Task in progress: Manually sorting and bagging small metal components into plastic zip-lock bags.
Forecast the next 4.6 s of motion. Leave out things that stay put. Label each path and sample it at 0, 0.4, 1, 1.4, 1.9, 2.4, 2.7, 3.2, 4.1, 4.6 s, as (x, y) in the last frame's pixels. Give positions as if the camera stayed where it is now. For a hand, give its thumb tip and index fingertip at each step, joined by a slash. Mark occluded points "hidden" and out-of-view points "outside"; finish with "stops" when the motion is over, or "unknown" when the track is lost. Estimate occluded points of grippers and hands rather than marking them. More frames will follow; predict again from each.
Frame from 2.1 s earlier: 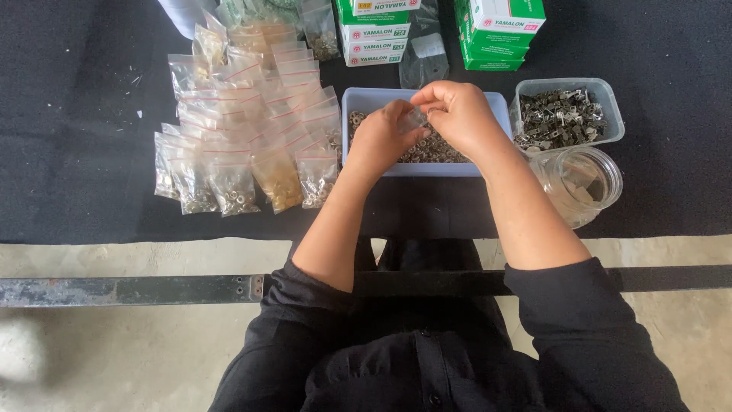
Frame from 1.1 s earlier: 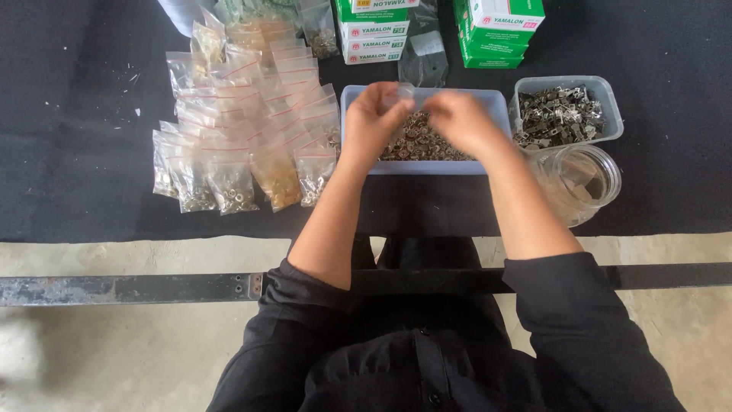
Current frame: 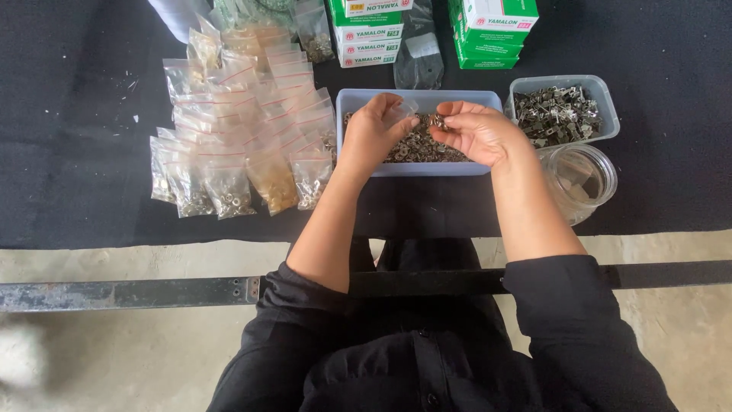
small clear zip-lock bag: (399, 116) (406, 120) (407, 119) (408, 119) (407, 119) (409, 119) (410, 119) (421, 151) (436, 260) (449, 267)
handful of small metal fasteners: (435, 121) (432, 109) (427, 107) (432, 106) (433, 107) hidden hidden hidden hidden hidden
left hand: (417, 122)/(399, 102) (421, 133)/(407, 107) (420, 135)/(408, 109) (421, 134)/(408, 109) (420, 133)/(409, 108) (420, 133)/(407, 109) (421, 132)/(409, 110) (418, 129)/(433, 116) (459, 310)/(458, 291) (457, 318)/(458, 293)
right hand: (445, 123)/(440, 110) (431, 113)/(428, 96) (423, 115)/(417, 97) (428, 114)/(413, 100) (430, 112)/(412, 103) (416, 96)/(400, 85) (426, 83)/(409, 73) (428, 142)/(427, 111) (480, 277)/(446, 221) (483, 273)/(474, 253)

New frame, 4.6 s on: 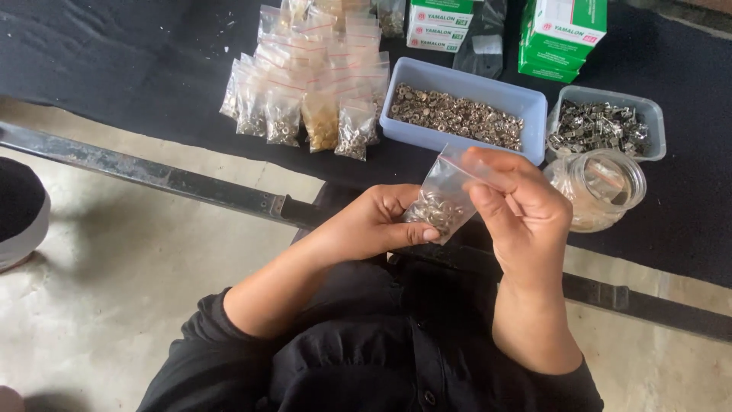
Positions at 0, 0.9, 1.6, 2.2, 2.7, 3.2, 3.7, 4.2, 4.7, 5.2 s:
small clear zip-lock bag: (446, 197) (383, 162) (392, 5) (387, 12) stops
left hand: (441, 236)/(447, 217) (379, 164)/(400, 148) (384, 1)/(393, 3) outside (432, 176)/(469, 155) (415, 355)/(464, 325) (428, 402)/(497, 379) (426, 371)/(508, 377) (367, 215)/(371, 195) (369, 215)/(371, 195)
right hand: (470, 182)/(468, 169) (448, 215)/(446, 200) (464, 227)/(462, 216) (465, 222)/(460, 213) (467, 217)/(464, 208) (461, 219)/(460, 214) (461, 224)/(461, 217) (456, 225)/(454, 217) (638, 191)/(631, 184) (572, 206)/(556, 183)

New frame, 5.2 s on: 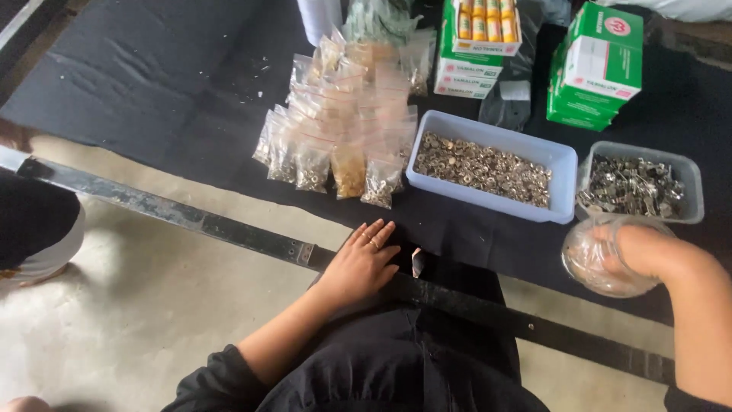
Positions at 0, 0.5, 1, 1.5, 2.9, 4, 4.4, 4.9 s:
small clear zip-lock bag: hidden (628, 245) (584, 191) (498, 156) (462, 203) (444, 230) (412, 265) (432, 226)
left hand: (395, 269)/(398, 247) (395, 269)/(397, 248) (463, 233)/(471, 181) (482, 164)/(481, 167) (466, 186)/(470, 186) (443, 234)/(444, 226) (439, 259)/(454, 256) (430, 239)/(450, 215)
right hand: (606, 265)/(590, 238) (633, 249)/(626, 239) (597, 207)/(577, 201) (518, 161)/(522, 157) (488, 170)/(489, 178) (455, 229)/(458, 233) (439, 272)/(433, 269) (492, 186)/(484, 184)

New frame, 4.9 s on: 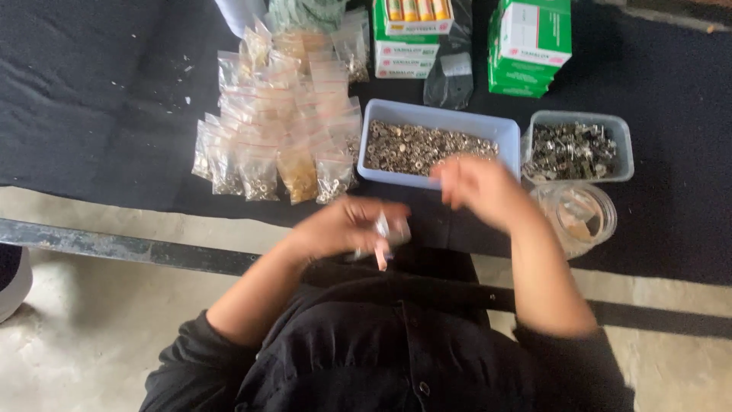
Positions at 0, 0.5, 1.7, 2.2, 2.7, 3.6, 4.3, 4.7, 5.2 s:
small clear zip-lock bag: (387, 232) (398, 110) (417, 138) stops
handful of small metal fasteners: hidden (427, 159) (453, 147) (453, 143) (443, 134) (442, 127) stops
left hand: (386, 247)/(403, 218) (412, 97)/(407, 78) (428, 156)/(421, 122) (427, 157)/(422, 124) (426, 161)/(423, 130) stops
right hand: (440, 181)/(433, 178) (426, 174)/(424, 163) (449, 140)/(453, 134) (455, 142)/(455, 128) (437, 138)/(436, 125) (436, 134)/(431, 119) stops

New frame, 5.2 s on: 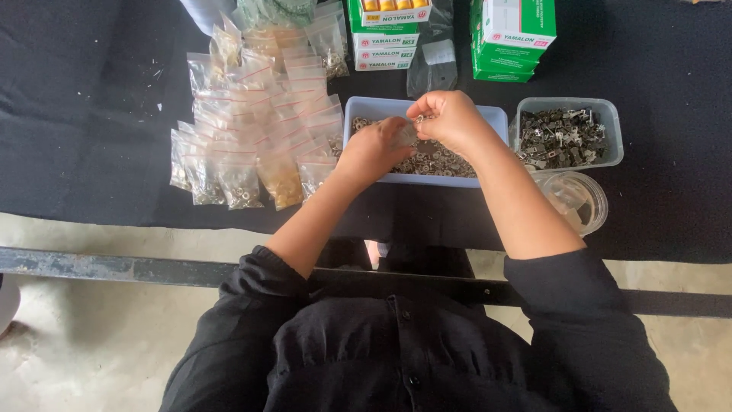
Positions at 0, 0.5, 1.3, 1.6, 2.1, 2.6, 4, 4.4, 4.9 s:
small clear zip-lock bag: (405, 135) (405, 136) (404, 135) (406, 136) (393, 126) (383, 109) (399, 120) (402, 130) (403, 130)
handful of small metal fasteners: hidden hidden hidden hidden hidden hidden (442, 150) (444, 135) (442, 132)
left hand: (411, 154)/(404, 124) (410, 153)/(403, 124) (410, 154)/(404, 125) (411, 153)/(405, 124) (410, 139)/(397, 109) (400, 116)/(387, 96) (416, 131)/(402, 105) (417, 141)/(406, 113) (415, 143)/(407, 115)
right hand: (421, 129)/(410, 114) (420, 129)/(407, 118) (419, 116)/(402, 111) (412, 90)/(401, 90) (426, 166)/(423, 149) (432, 154)/(427, 148) (440, 160)/(433, 151) (444, 133)/(442, 124) (448, 119)/(439, 116)

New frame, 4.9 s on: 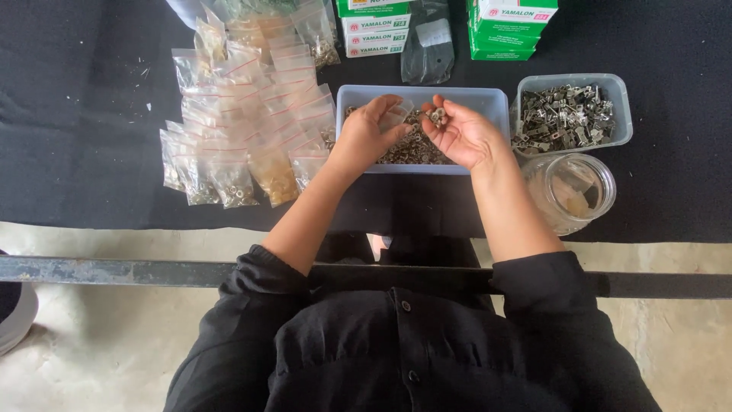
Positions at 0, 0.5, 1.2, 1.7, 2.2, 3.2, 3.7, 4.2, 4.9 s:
handful of small metal fasteners: (438, 117) (428, 112) (417, 101) (412, 105) (420, 101) (425, 101) hidden hidden hidden
left hand: (409, 130)/(400, 100) (412, 139)/(406, 102) (410, 139)/(405, 105) (410, 138)/(403, 105) (409, 138)/(404, 106) (409, 138)/(404, 106) (409, 137)/(403, 107) (409, 137)/(404, 107) (368, 80)/(383, 60)
right hand: (443, 103)/(435, 99) (427, 105)/(421, 94) (414, 106)/(406, 96) (413, 103)/(406, 98) (417, 110)/(408, 97) (415, 108)/(405, 105) (410, 85)/(403, 82) (441, 64)/(399, 60) (417, 119)/(416, 113)

